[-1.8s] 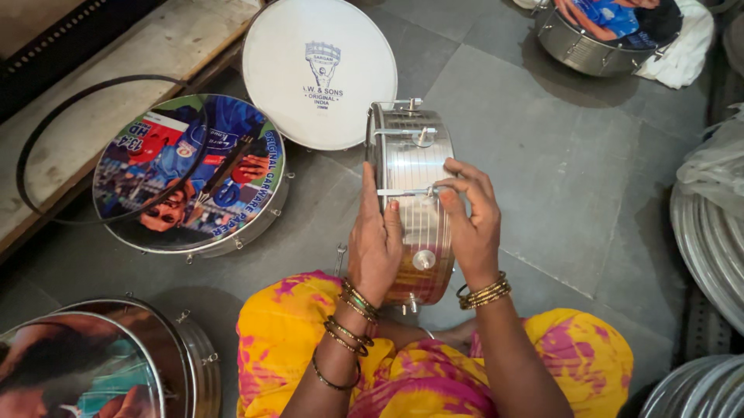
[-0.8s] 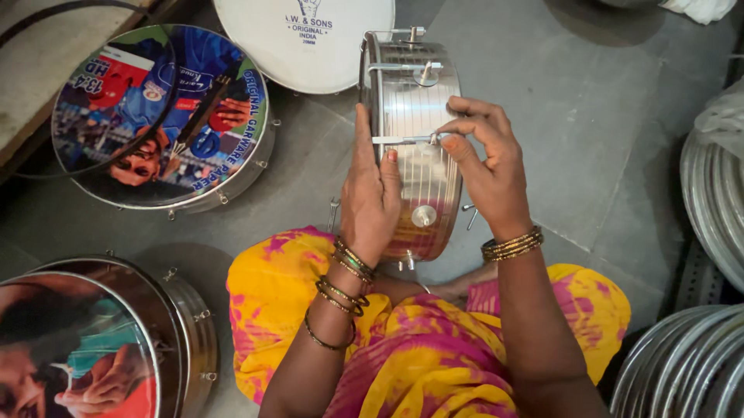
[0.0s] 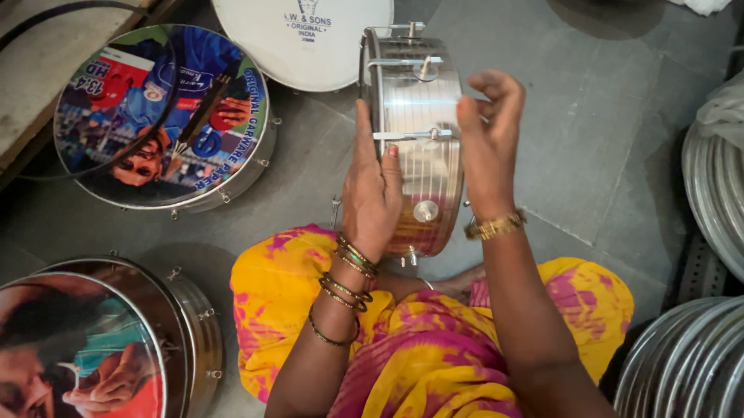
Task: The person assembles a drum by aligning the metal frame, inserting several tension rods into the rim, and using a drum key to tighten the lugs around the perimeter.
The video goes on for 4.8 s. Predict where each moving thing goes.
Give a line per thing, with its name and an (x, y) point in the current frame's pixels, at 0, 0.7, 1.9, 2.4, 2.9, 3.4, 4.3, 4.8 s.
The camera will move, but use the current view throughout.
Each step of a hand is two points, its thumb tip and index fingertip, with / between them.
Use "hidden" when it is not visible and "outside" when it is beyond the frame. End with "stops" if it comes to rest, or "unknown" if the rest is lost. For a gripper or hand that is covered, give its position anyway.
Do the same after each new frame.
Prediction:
steel drum shell with rim: (413, 145) (410, 147) (410, 147) (410, 145) (409, 144) (408, 142) (395, 159) (359, 139)
metal hooked tension rod: (409, 136) (404, 135) (406, 135) (405, 135) (404, 133) (399, 127) (376, 156) (331, 133)
left hand: (391, 148)/(355, 102) (390, 146)/(353, 100) (389, 148)/(355, 103) (390, 148)/(354, 101) (386, 148)/(352, 103) (391, 185)/(358, 144) (388, 263)/(364, 230) (357, 252)/(359, 237)
right hand: (457, 98)/(482, 70) (442, 111)/(482, 68) (440, 135)/(443, 127) (443, 132)/(441, 126) (439, 134)/(439, 126) (470, 138)/(468, 115) (449, 57)/(417, 64) (462, 140)/(431, 137)

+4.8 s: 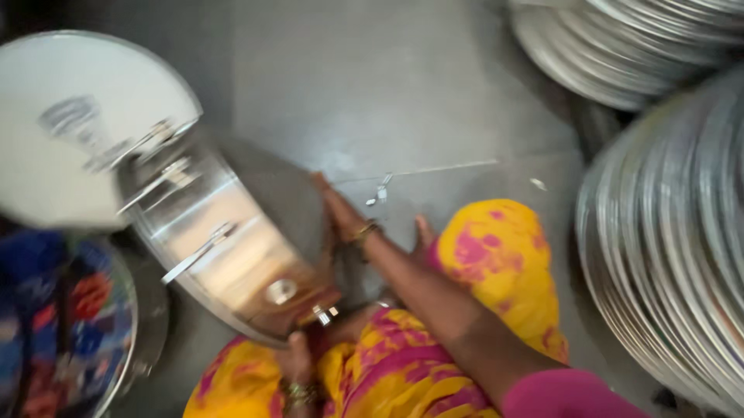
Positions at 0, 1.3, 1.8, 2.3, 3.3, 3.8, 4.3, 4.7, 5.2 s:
steel drum shell with rim: (230, 238) (240, 209) (238, 213) (198, 208) (208, 285) (204, 296) (201, 300) stops
metal hooked tension rod: (199, 253) hidden hidden hidden (89, 208) (84, 224) (79, 230) (71, 238) (75, 236)
metal hooked tension rod: hidden (380, 196) (390, 183) (397, 174) (191, 237) (99, 292) (90, 310) (70, 325) (160, 245)
left hand: (300, 332)/(298, 312) (143, 166)/(147, 178) (141, 172)/(145, 181) (132, 199)/(134, 204) (181, 314)/(146, 292) (184, 326)/(146, 305) (185, 328)/(144, 306) (185, 330)/(143, 309) (180, 332)/(142, 310)
right hand: (319, 175)/(298, 183) (367, 141)/(365, 135) (387, 199)/(398, 195) (378, 196)/(390, 191) (224, 194)/(216, 177) (114, 236)/(99, 219) (89, 273)/(93, 250) (62, 293)/(51, 267) (185, 199)/(189, 187)

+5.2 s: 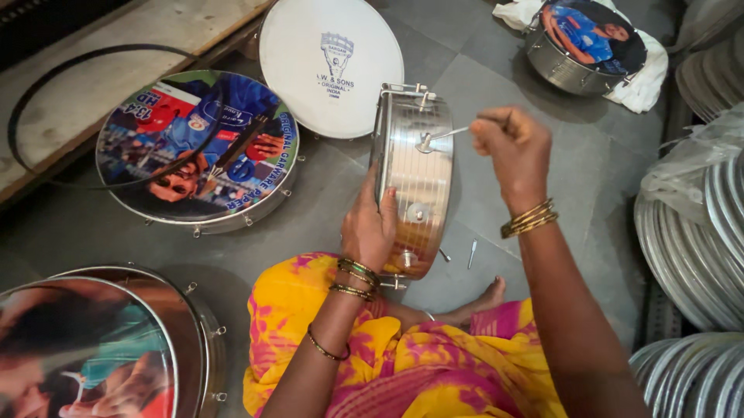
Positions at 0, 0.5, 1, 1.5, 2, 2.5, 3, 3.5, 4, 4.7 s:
steel drum shell with rim: (414, 186) (417, 185) (417, 182) (415, 190) (417, 187) (431, 183) (437, 179) (424, 175) (411, 170) (408, 163)
metal hooked tension rod: (408, 94) (413, 93) (416, 90) (411, 99) (419, 101) (436, 101) (445, 100) (432, 97) (401, 84) (396, 84)
metal hooked tension rod: (450, 132) (430, 141) (423, 143) (411, 154) (414, 158) (425, 158) (430, 159) (417, 153) (407, 134) (403, 142)
left hand: (390, 191)/(375, 162) (392, 191)/(378, 161) (395, 190)/(379, 160) (385, 154)/(360, 129) (381, 149)/(375, 153) (409, 156)/(387, 141) (412, 160)/(400, 135) (402, 161)/(391, 129) (388, 161)/(366, 123) (390, 162)/(366, 128)
right hand: (477, 121)/(479, 118) (456, 152)/(466, 138) (452, 136)/(448, 131) (439, 140)/(441, 143) (445, 169)/(443, 153) (450, 170)/(456, 158) (455, 172)/(456, 165) (449, 160)/(448, 159) (436, 143)/(439, 129) (447, 154)/(432, 137)

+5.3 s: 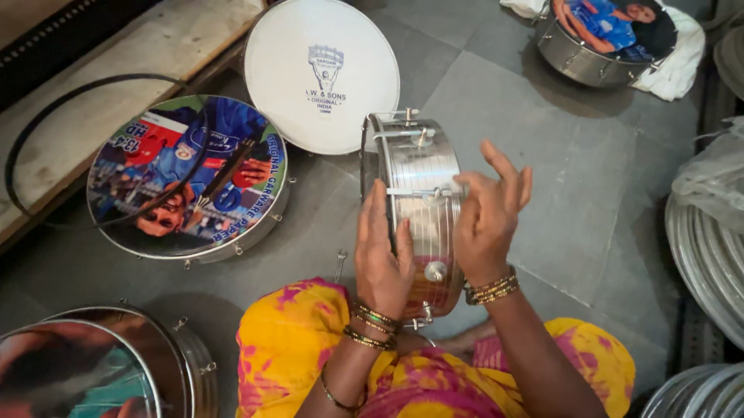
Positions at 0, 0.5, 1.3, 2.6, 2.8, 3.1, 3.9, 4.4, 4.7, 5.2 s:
steel drum shell with rim: (413, 217) (415, 223) (415, 222) (417, 220) (417, 222) (417, 225) (417, 220) (417, 220) (418, 221) (420, 204)
metal hooked tension rod: (418, 193) (420, 203) (416, 204) (417, 205) (417, 204) (416, 207) (416, 206) (414, 204) (413, 207) (412, 190)
left hand: (402, 219)/(375, 179) (401, 230)/(377, 191) (402, 234)/(373, 194) (404, 233)/(378, 204) (404, 233)/(378, 205) (403, 234)/(378, 206) (407, 233)/(379, 202) (409, 236)/(374, 200) (406, 241)/(374, 203) (415, 279)/(386, 242)
right hand: (476, 192)/(458, 176) (479, 210)/(455, 199) (446, 211)/(447, 202) (448, 207)/(450, 194) (447, 207)/(449, 196) (450, 205)/(446, 196) (449, 204)/(448, 195) (451, 207)/(448, 191) (450, 206)/(445, 196) (470, 218)/(473, 178)

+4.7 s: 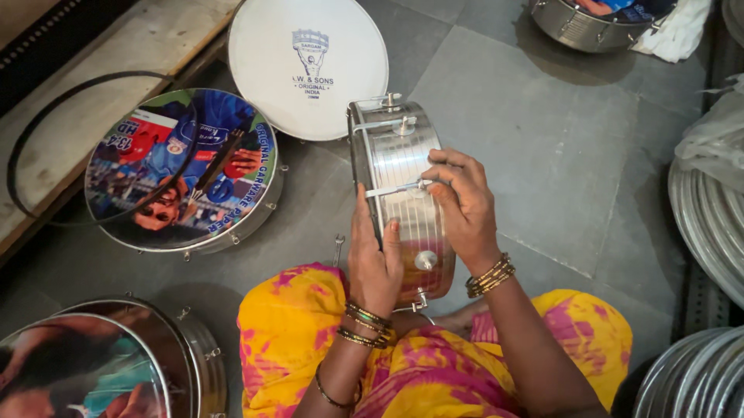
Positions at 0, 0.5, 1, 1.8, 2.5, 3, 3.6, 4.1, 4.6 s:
steel drum shell with rim: (402, 202) (405, 185) (397, 194) (410, 174) (395, 199) (385, 205) (382, 204) stops
metal hooked tension rod: (384, 123) (386, 107) (382, 112) hidden hidden (348, 105) stops
metal hooked tension rod: (396, 188) (397, 172) (380, 178) (391, 83) (376, 112) (365, 119) stops
metal hooked tension rod: hidden hidden (472, 242) (446, 234) (464, 219) (441, 188) (404, 184) (402, 180) (405, 176)
left hand: (391, 222)/(358, 187) (406, 260)/(375, 225) (393, 306)/(380, 303) (396, 211)/(362, 188) (382, 235)/(360, 197) (379, 241)/(352, 203) stops
right hand: (433, 185)/(427, 175) (455, 196)/(456, 156) (525, 198)/(520, 188) (457, 253)/(459, 247) (481, 210)/(482, 206) (467, 177)/(470, 160) (421, 178)/(417, 157) (413, 172)/(412, 156) (441, 178)/(439, 168)

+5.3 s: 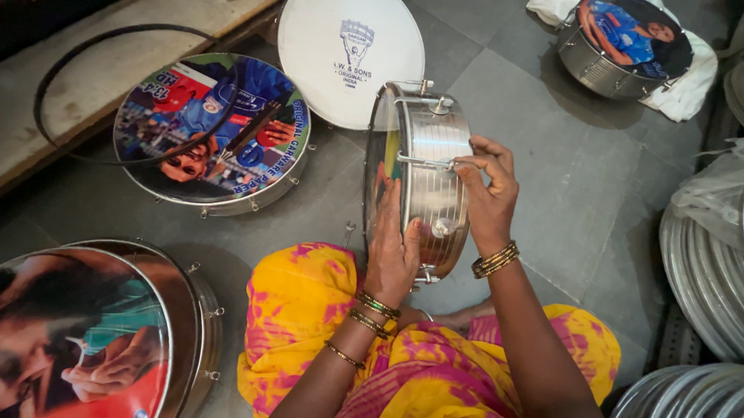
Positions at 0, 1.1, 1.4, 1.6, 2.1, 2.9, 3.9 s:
left hand: (415, 219)/(395, 181) (407, 189)/(387, 154) (409, 191)/(390, 152) (407, 191)/(388, 152) (406, 191)/(387, 150) (407, 192)/(384, 149) (414, 193)/(391, 151)
right hand: (460, 167)/(458, 162) (458, 172)/(456, 163) (456, 164)/(458, 149) (454, 158)/(462, 138) (446, 143)/(470, 116) (445, 172)/(446, 163) (460, 169)/(457, 162)

